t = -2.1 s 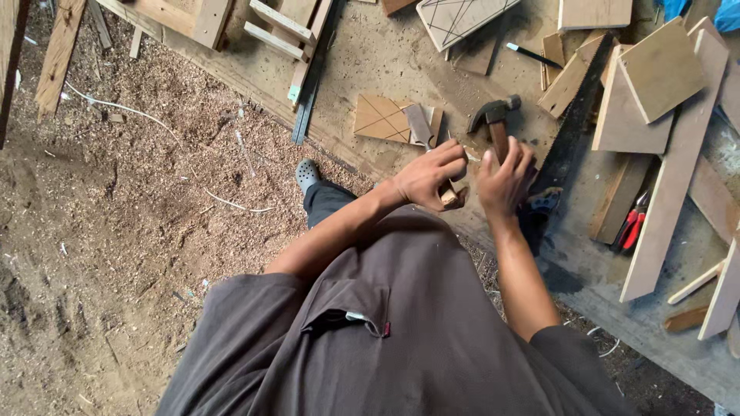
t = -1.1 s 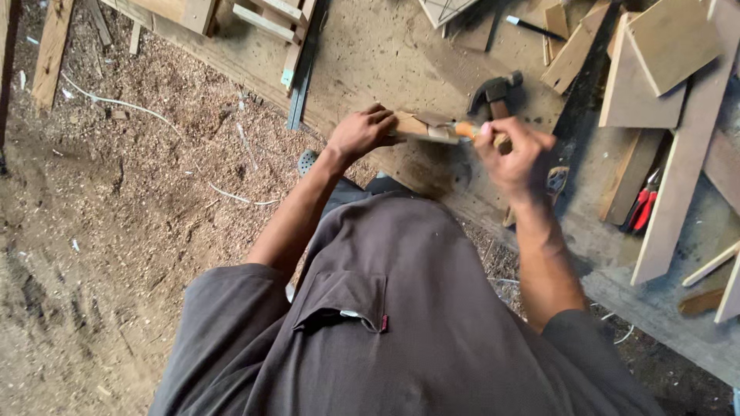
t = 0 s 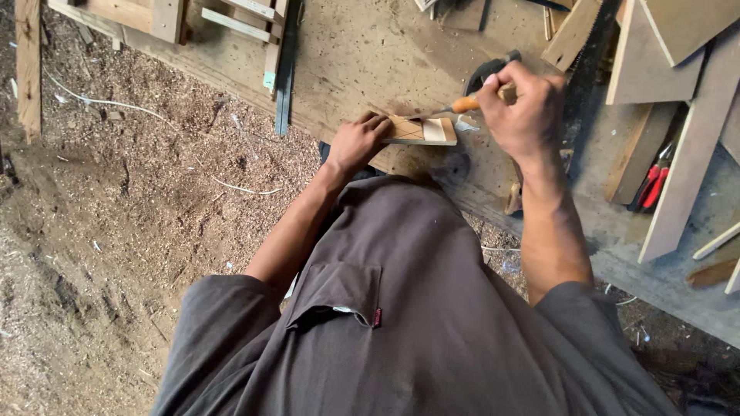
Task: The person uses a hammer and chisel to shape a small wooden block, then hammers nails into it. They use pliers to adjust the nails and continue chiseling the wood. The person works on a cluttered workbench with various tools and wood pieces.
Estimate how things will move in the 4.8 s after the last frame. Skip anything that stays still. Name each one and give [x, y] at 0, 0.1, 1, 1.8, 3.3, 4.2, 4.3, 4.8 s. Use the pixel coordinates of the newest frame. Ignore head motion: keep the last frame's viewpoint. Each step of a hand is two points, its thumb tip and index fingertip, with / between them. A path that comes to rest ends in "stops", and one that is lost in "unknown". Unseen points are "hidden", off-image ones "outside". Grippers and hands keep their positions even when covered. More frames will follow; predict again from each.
claw hammer with dark wooden handle: [490, 72] [490, 72] [490, 72] [490, 72] hidden [358, 166] [383, 231] [466, 132]
chisel with orange wooden handle: [458, 106] [457, 113] [489, 102] [503, 109] [412, 96] stops
small notched wooden block with pencil lines: [414, 131] [415, 134] [410, 133] [415, 111] [402, 112] stops
left hand: [390, 143]/[389, 123] [390, 142]/[391, 122] [398, 154]/[380, 98] [392, 124]/[387, 109] stops
right hand: [494, 77]/[496, 88] [489, 82]/[497, 94] [512, 86]/[521, 90] [624, 102]/[570, 78] [451, 57]/[440, 52] [447, 78]/[434, 64] stops

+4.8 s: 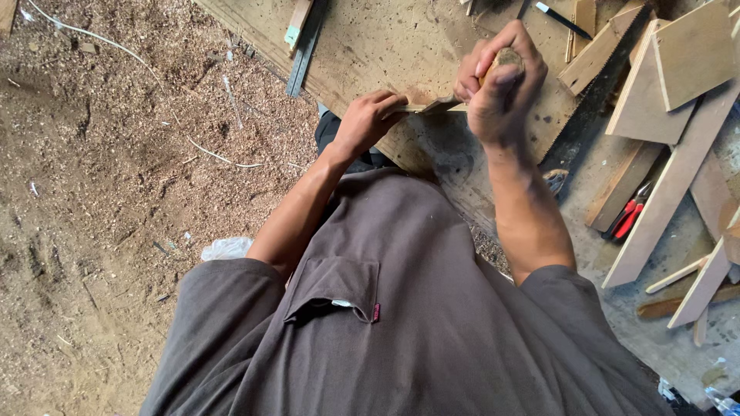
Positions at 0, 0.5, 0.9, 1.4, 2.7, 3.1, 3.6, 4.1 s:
claw hammer with dark wooden handle: [503, 139] [503, 139] [503, 139] [503, 139] [527, 115] [530, 121] [580, 120] [583, 136]
chisel with orange wooden handle: [465, 90] [501, 72] [497, 60] [524, 96] [608, 113] stops
small notched wooden block with pencil lines: [421, 106] [439, 75] [427, 80] [413, 77] [411, 40] stops
left hand: [406, 117]/[407, 100] [471, 100]/[485, 51] [424, 105]/[406, 37] [395, 96]/[400, 15] [579, 50]/[580, 43] outside [647, 6]/[646, 5] outside
right hand: [509, 75]/[484, 68] [517, 54]/[497, 54] [545, 34]/[527, 38] [553, 84]/[544, 89] [493, 116]/[510, 106] [493, 110]/[517, 97] [551, 119]/[544, 123] [552, 138]/[546, 142]

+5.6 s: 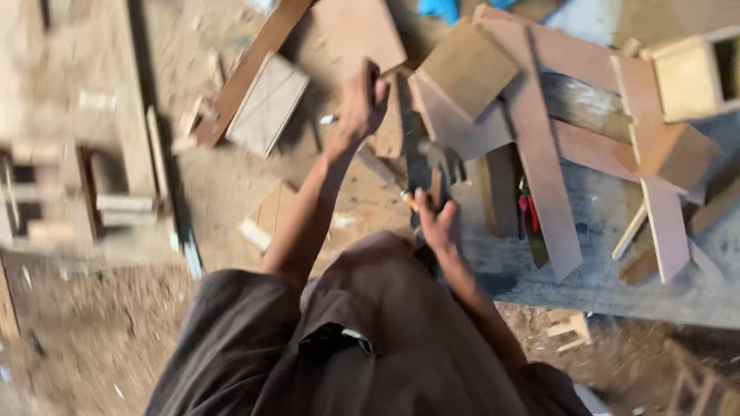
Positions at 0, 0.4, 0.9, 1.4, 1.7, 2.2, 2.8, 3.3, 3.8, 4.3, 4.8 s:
claw hammer with dark wooden handle: [438, 194] [387, 178] [369, 189] [357, 184] [334, 182] [325, 168] [323, 166] [319, 170] [323, 176] [333, 200] [339, 197]
small notched wooden block with pencil lines: [268, 216] [268, 216] [268, 216] [329, 194] [324, 197] [313, 197] [312, 199] [313, 194] [318, 189] [315, 194] [320, 199]
small metal nail: hidden hidden [348, 213] [340, 213] [328, 207] [308, 198] [306, 198] hidden hidden hidden hidden
left hand: [382, 82]/[376, 78] [361, 185]/[365, 192] [358, 207]/[344, 200] [335, 214]/[318, 197] [328, 208]/[320, 202] [322, 197]/[308, 184] [321, 197]/[311, 187] [323, 192]/[316, 183] [316, 191]/[315, 183] [314, 197]/[311, 183] [326, 205]/[300, 186]
right hand: [417, 192]/[423, 197] [367, 182]/[374, 188] [356, 201]/[359, 202] [347, 194]/[359, 200] [322, 193]/[338, 196] [314, 179]/[330, 185] [313, 177]/[325, 182] [310, 184]/[322, 184] [314, 188]/[330, 179] [330, 209]/[340, 195] [336, 205]/[345, 193]

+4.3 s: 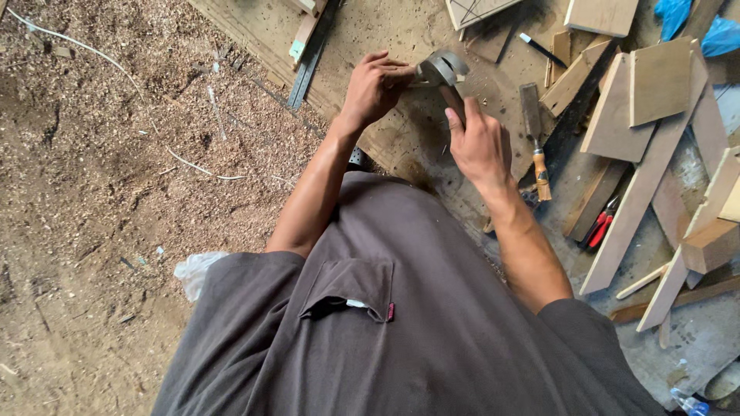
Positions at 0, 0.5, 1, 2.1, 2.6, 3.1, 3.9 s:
claw hammer with dark wooden handle: [456, 104] [462, 106] [469, 111] [460, 126] [453, 114] [439, 113] [465, 103]
small notched wooden block with pencil lines: [416, 83] [415, 92] [411, 87] [417, 69] [413, 54] [411, 51] [424, 54]
left hand: [404, 85]/[418, 70] [409, 103]/[402, 61] [397, 92]/[400, 79] [375, 89]/[402, 61] [404, 100]/[391, 63] [400, 98]/[388, 62] [413, 76]/[396, 35]
right hand: [447, 110]/[463, 106] [454, 111]/[468, 109] [460, 114]/[471, 109] [457, 133]/[462, 134] [447, 122]/[455, 121] [438, 118]/[449, 114] [450, 115]/[457, 106]

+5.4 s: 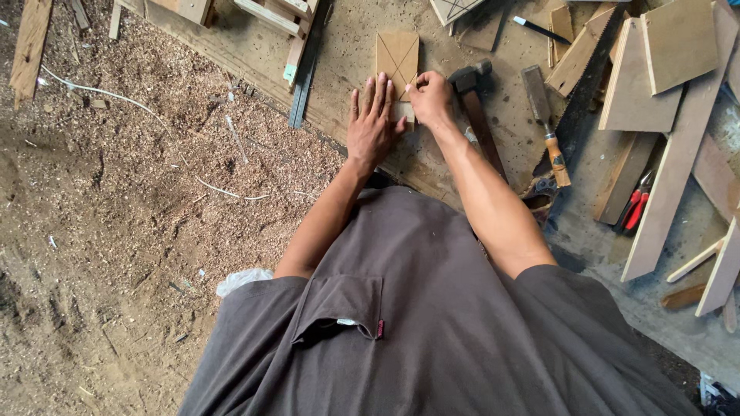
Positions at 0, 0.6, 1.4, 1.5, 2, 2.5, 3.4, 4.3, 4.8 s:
small notched wooden block with pencil lines: [397, 72] [447, 69] outside outside outside outside outside [518, 99] [517, 95]
red-handled pliers: [637, 205] [637, 205] [637, 205] [638, 193] [599, 188] [610, 193] [513, 137] [489, 131] [490, 122]
small metal nail: [409, 88] hidden hidden hidden hidden hidden hidden [468, 99] [474, 94]
left hand: [404, 118]/[388, 80] [406, 118]/[388, 79] [602, 201]/[607, 192] [599, 201]/[604, 191] [592, 194]/[587, 186] [589, 191]/[579, 189] [501, 144]/[489, 150] [459, 145]/[450, 101] [455, 143]/[446, 102]
right hand: [408, 86]/[419, 83] [443, 85]/[452, 80] [608, 199]/[615, 200] [604, 202]/[607, 200] [574, 201]/[572, 200] [582, 201]/[585, 205] [492, 173]/[505, 160] [482, 131]/[475, 142] [480, 135]/[483, 148]

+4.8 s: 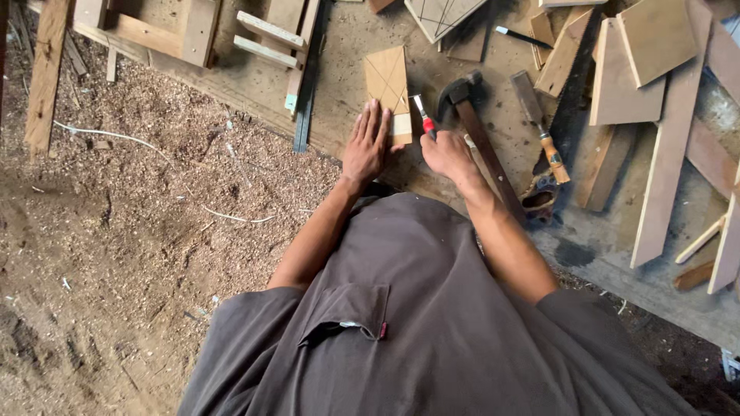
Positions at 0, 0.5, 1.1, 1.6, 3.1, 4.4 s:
small notched wooden block with pencil lines: [388, 92] [385, 90] [381, 87] [380, 86] [381, 89] [387, 115]
red-handled pliers: [427, 121] [421, 118] [414, 115] [413, 116] [415, 107] [460, 133]
right hand: [424, 135]/[432, 146] [418, 133]/[428, 144] [409, 126]/[424, 115] [407, 125]/[412, 131] [408, 115]/[408, 117] [464, 145]/[457, 128]

